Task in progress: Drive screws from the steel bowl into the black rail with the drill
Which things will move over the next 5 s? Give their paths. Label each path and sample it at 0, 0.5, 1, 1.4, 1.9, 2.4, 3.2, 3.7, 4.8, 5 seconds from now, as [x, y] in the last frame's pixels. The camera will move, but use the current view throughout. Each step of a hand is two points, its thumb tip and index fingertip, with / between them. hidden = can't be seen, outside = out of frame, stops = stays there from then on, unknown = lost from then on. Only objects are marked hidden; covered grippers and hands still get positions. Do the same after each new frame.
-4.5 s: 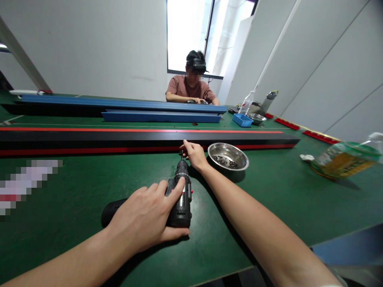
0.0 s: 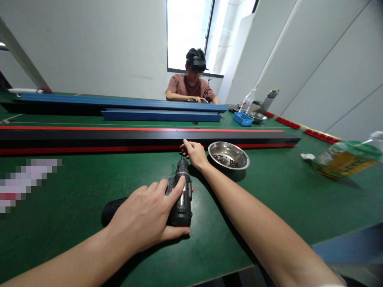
left hand: [188, 227]/[185, 180] [188, 225]/[184, 179] [188, 226]/[184, 180] [188, 226]/[185, 179] [188, 225]/[185, 179] [188, 226]/[185, 179] [191, 219]/[184, 176] [191, 218]/[184, 174] [191, 221]/[186, 176] [190, 221]/[184, 177]
right hand: [183, 140]/[179, 149] [183, 140]/[179, 149] [183, 140]/[179, 149] [183, 140]/[179, 148] [185, 139]/[179, 148] [185, 139]/[180, 147] [187, 139]/[181, 148] [186, 139]/[181, 149] [217, 138]/[216, 151] [215, 144]/[216, 154]

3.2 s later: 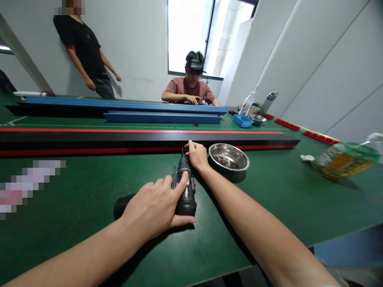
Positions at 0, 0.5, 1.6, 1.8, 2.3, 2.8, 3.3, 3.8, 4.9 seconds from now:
small dark screw: hidden hidden hidden hidden hidden hidden hidden [219, 147] [184, 146]
right hand: [189, 140]/[183, 149] [188, 140]/[183, 150] [218, 139]/[218, 152] [216, 145]/[217, 155] [216, 149]/[219, 160] [216, 150]/[217, 161] [221, 142]/[217, 153] [219, 145]/[217, 153] [187, 147]/[187, 142]

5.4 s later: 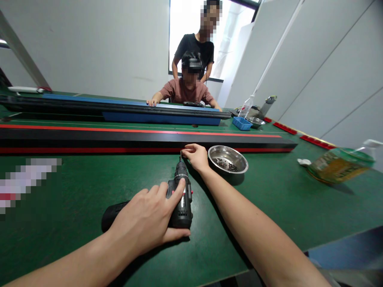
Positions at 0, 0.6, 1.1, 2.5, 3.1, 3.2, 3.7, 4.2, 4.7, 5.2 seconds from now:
right hand: [182, 152]/[184, 148] [183, 150]/[182, 147] [183, 147]/[179, 151] [212, 144]/[212, 150] [217, 158]/[219, 162] [218, 157]/[218, 162] [218, 156]/[217, 164] [220, 152]/[215, 155] [218, 154]/[214, 155] [215, 167]/[213, 164]

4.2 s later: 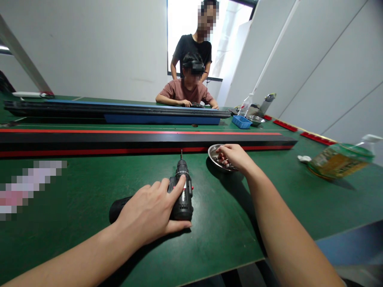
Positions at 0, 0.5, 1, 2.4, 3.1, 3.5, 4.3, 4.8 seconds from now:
small dark screw: hidden hidden hidden hidden [215, 148] [211, 143] [183, 149] [183, 150]
left hand: [189, 221]/[185, 177] [189, 221]/[185, 178] [189, 221]/[185, 177] [188, 220]/[185, 178] [188, 220]/[185, 178] [187, 222]/[184, 178] [188, 230]/[186, 182] [188, 230]/[186, 182]
right hand: [219, 150]/[215, 154] [218, 152]/[214, 154] [215, 165]/[213, 162] [219, 153]/[217, 157] [217, 150]/[216, 153] [212, 144]/[210, 147] [183, 149]/[181, 153] [186, 146]/[181, 152]

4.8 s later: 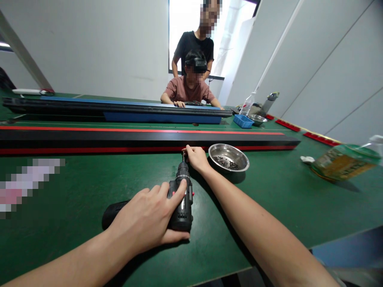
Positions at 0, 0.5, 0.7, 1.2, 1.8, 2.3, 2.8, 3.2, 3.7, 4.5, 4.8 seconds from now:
black cordless drill: [180, 206] [180, 203] [180, 199] [180, 198] [181, 206] stops
left hand: [187, 233]/[185, 182] [189, 226]/[185, 180] [189, 222]/[184, 178] [189, 221]/[184, 176] [190, 231]/[186, 183] [187, 230]/[185, 182] stops
right hand: [186, 145]/[181, 152] [188, 143]/[182, 149] [188, 144]/[182, 149] [190, 144]/[182, 149] [222, 138]/[220, 148] [220, 148]/[219, 156] [220, 148]/[218, 159] [219, 151]/[218, 161] [220, 151]/[216, 153] [217, 159]/[216, 153] [218, 159]/[216, 154]

